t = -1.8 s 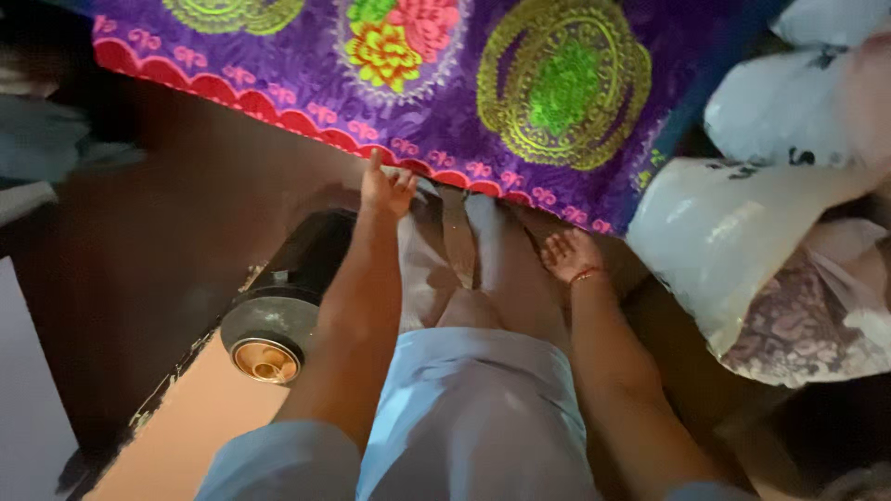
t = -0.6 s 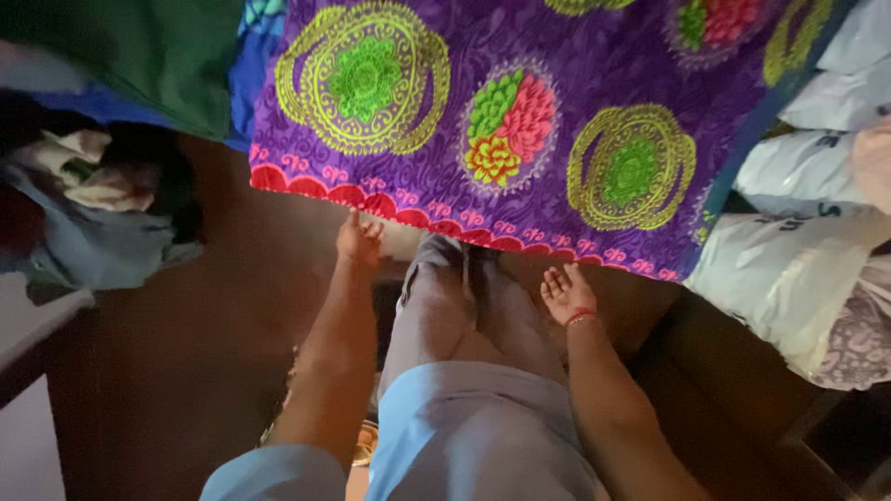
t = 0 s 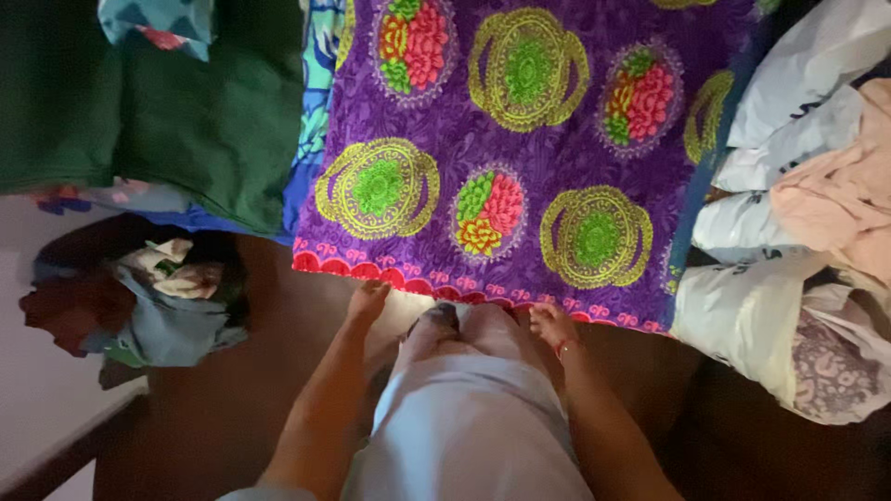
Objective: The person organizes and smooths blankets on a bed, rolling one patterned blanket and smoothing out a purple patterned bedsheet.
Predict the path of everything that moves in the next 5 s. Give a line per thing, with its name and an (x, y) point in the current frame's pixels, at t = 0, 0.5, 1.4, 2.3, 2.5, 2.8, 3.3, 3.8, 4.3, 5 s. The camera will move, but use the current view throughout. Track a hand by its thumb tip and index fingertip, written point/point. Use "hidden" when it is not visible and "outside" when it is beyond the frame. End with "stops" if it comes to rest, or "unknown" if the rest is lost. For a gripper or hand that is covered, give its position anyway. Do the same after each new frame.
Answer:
left hand: (392, 279)/(387, 279) (422, 278)/(417, 285) (440, 249)/(435, 249) (479, 88)/(467, 60) (477, 82)/(467, 55) (479, 70)/(469, 42) (476, 69)/(465, 42) (470, 85)/(458, 61) (470, 88)/(460, 60) (456, 207)/(453, 204)
right hand: (526, 303)/(527, 301) (517, 283)/(519, 296) (500, 258)/(505, 286) (533, 87)/(550, 72) (535, 80)/(550, 65) (536, 70)/(551, 53) (535, 61)/(550, 49) (526, 77)/(543, 65) (527, 75)/(541, 61) (505, 206)/(504, 196)

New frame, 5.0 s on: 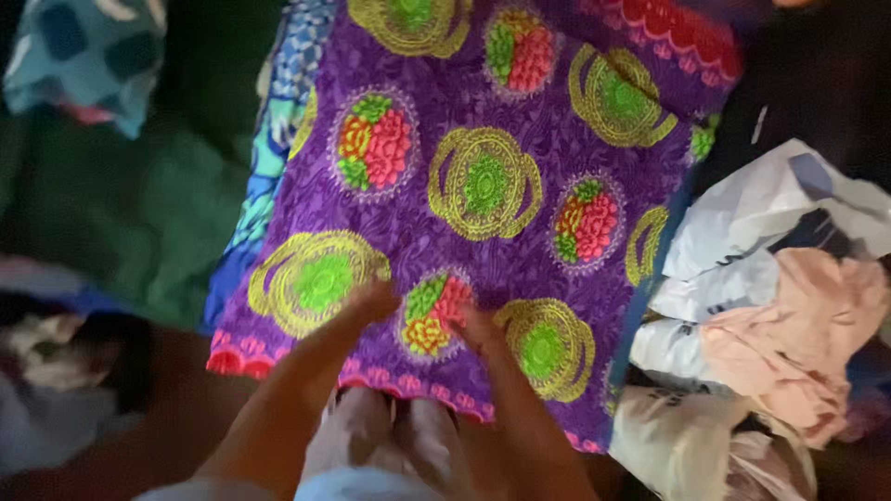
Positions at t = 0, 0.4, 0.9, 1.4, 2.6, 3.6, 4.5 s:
left hand: (391, 308)/(389, 302) (370, 366)/(375, 359) (412, 369)/(413, 317) (375, 442)/(371, 356) (307, 331)/(428, 349) outside outside
right hand: (446, 318)/(447, 304) (446, 366)/(452, 342) (413, 334)/(397, 298) (367, 315)/(295, 277) (349, 339)/(399, 250) outside outside

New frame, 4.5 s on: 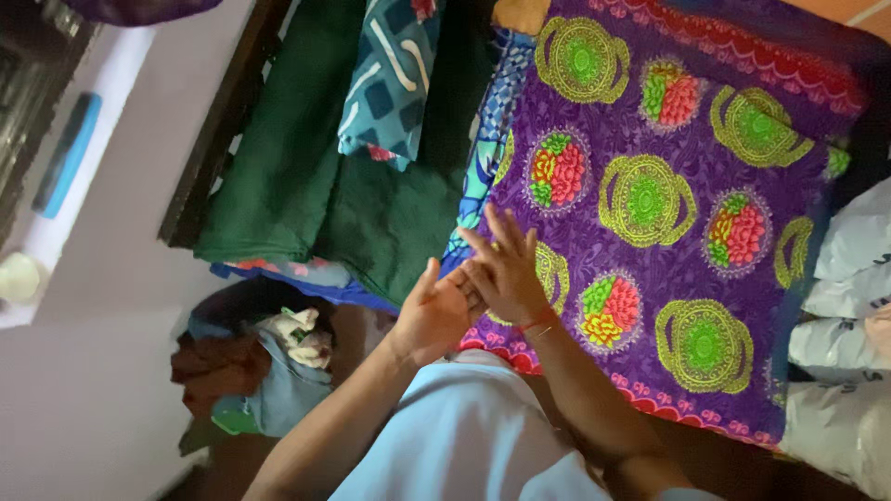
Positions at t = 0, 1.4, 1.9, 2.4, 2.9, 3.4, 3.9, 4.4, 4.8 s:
left hand: (431, 255)/(493, 259) (420, 62)/(419, 14) (433, 22)/outside (433, 35)/outside (429, 48)/(417, 18) (431, 43)/(423, 1) (437, 12)/outside (409, 134)/(409, 100) (377, 221)/(381, 207)
right hand: (468, 260)/(462, 227) (451, 176)/(463, 152) (483, 25)/(486, 15) outside outside (449, 85)/(455, 65) (448, 76)/(455, 58) (423, 198)/(432, 178) (413, 242)/(426, 225)

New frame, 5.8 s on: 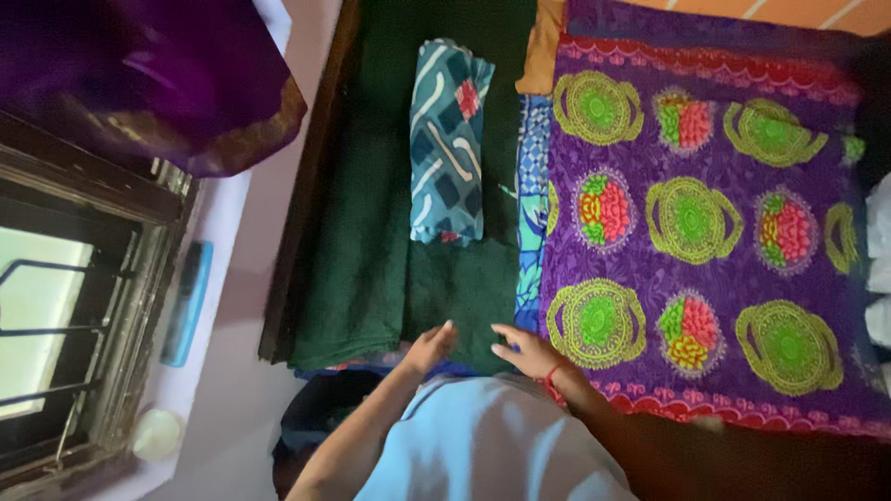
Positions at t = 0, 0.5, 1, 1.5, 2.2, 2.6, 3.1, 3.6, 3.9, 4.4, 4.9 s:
left hand: (453, 317)/(462, 333) (508, 294)/(548, 259) (487, 304)/(552, 296) (491, 327)/(555, 298) (520, 321)/(560, 316) (514, 332)/(549, 300) (507, 336)/(541, 299) (500, 297)/(540, 304) (497, 303)/(541, 316) (481, 301)/(535, 307) (488, 294)/(518, 294)
right hand: (494, 349)/(493, 325) (480, 317)/(499, 247) (544, 282)/(565, 213) (571, 273)/(601, 218) (584, 285)/(600, 212) (569, 293)/(589, 205) (561, 265)/(591, 186) (497, 286)/(532, 223) (505, 294)/(524, 232) (512, 284)/(547, 238) (498, 288)/(501, 254)

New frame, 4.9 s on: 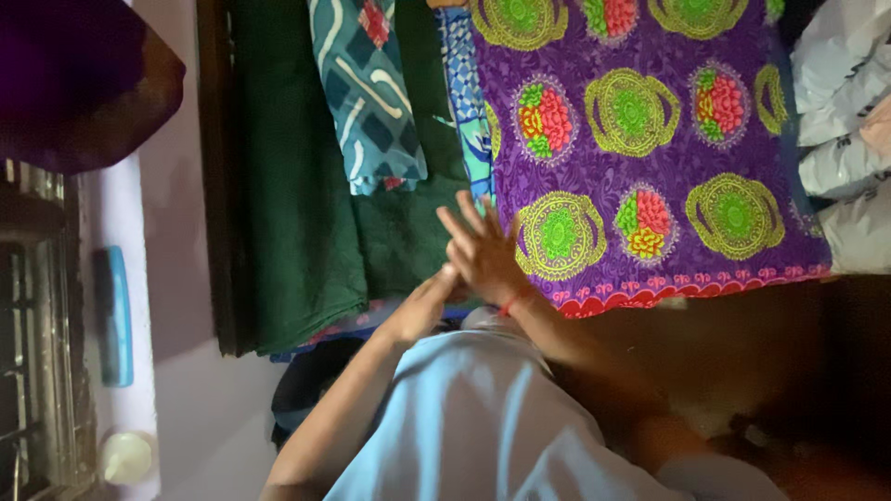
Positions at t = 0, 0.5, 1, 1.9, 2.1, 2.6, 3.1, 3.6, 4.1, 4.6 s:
teal patterned rolled blanket: (368, 81) (368, 81) (368, 81) (368, 81) (368, 81) (314, 85) (323, 82) (424, 216) (448, 210) (542, 193)
left hand: (435, 261)/(468, 250) (387, 337)/(388, 337) (378, 335)/(372, 333) (374, 249)/(369, 237) (370, 199)/(320, 203) (316, 159)/(337, 183) (332, 177)/(326, 180) (378, 262)/(391, 250) (397, 298)/(402, 276) (457, 342)/(435, 301)
right hand: (446, 250)/(443, 212) (477, 279)/(488, 264) (460, 261)/(470, 253) (469, 240)/(484, 233) (474, 240)/(485, 235) (479, 221)/(483, 222) (468, 230)/(472, 232) (453, 190)/(442, 196) (473, 187)/(457, 174) (551, 222)/(535, 195)

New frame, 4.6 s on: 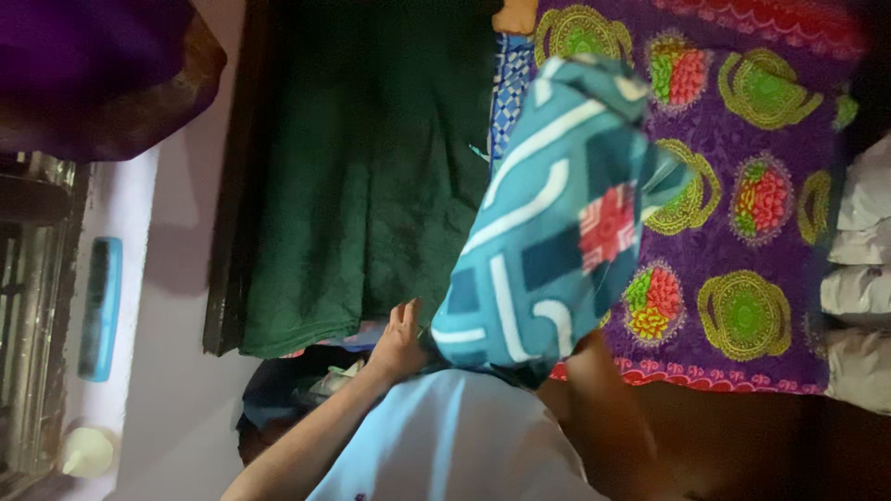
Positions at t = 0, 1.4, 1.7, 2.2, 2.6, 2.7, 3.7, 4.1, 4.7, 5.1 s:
teal patterned rolled blanket: (550, 223) (501, 228) (491, 221) (485, 210) (493, 240) (490, 245) (375, 134) stops
left hand: (426, 346)/(416, 298) (420, 244)/(428, 247) (428, 252)/(432, 243) (532, 289)/(510, 213) (461, 299)/(451, 259) (451, 310)/(419, 273) (355, 263)/(352, 259) (376, 335)/(375, 324) (371, 370)/(362, 351) (375, 403)/(377, 388)
right hand: (550, 256)/(543, 222) (510, 238)/(522, 217) (504, 238)/(515, 215) (522, 223)/(504, 212) (527, 227)/(506, 219) (522, 220)/(500, 214) (470, 277)/(472, 283) (467, 283)/(472, 294) (486, 339)/(493, 337) (493, 387)/(504, 385)

